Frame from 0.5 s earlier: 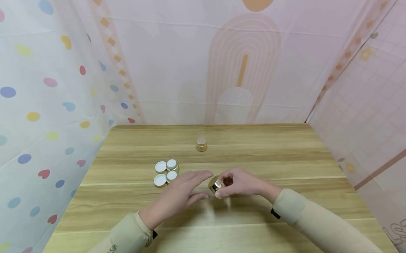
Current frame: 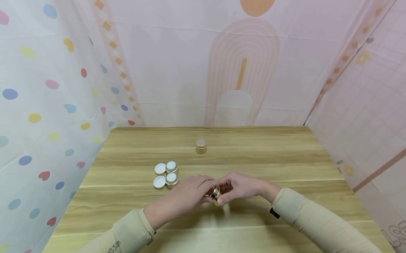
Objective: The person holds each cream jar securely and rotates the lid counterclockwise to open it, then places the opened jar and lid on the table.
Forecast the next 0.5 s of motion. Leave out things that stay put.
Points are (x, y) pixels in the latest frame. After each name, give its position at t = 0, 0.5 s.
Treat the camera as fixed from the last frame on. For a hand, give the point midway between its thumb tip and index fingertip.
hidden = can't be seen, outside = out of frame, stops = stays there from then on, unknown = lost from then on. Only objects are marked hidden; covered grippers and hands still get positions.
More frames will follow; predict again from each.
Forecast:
small glass cream jar: (219, 193) (219, 177)
gold lid with white lining: (214, 194) (213, 178)
left hand: (206, 190) (204, 177)
right hand: (204, 198) (203, 184)

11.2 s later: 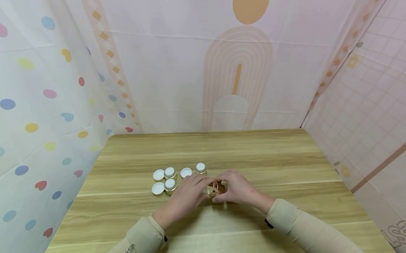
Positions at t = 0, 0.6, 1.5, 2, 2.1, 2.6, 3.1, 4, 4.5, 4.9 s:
gold lid with white lining: (213, 189) (213, 190) (212, 191) (212, 193) (212, 193) (211, 192) (211, 193) (211, 194) (206, 194) (202, 194)
left hand: (203, 186) (203, 187) (204, 189) (205, 191) (205, 191) (205, 191) (205, 192) (205, 193) (204, 190) (195, 191)

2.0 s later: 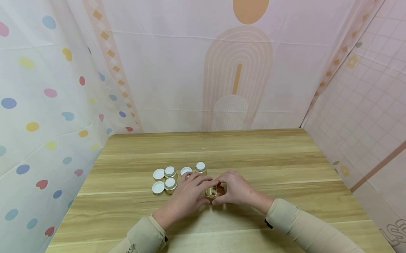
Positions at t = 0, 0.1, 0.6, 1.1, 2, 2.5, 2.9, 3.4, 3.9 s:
small glass cream jar: (219, 190) (219, 190) (219, 191) (219, 191) (219, 191) (220, 192) (218, 189) (212, 187) (205, 186)
gold lid with white lining: (212, 192) (212, 192) (211, 191) (211, 192) (211, 193) (206, 193) (202, 193) (197, 193) (195, 188)
left hand: (205, 190) (205, 190) (205, 190) (205, 191) (205, 192) (204, 189) (195, 190) (187, 192) (185, 191)
right hand: (203, 194) (203, 194) (203, 195) (202, 195) (203, 196) (202, 196) (206, 192) (201, 188) (194, 188)

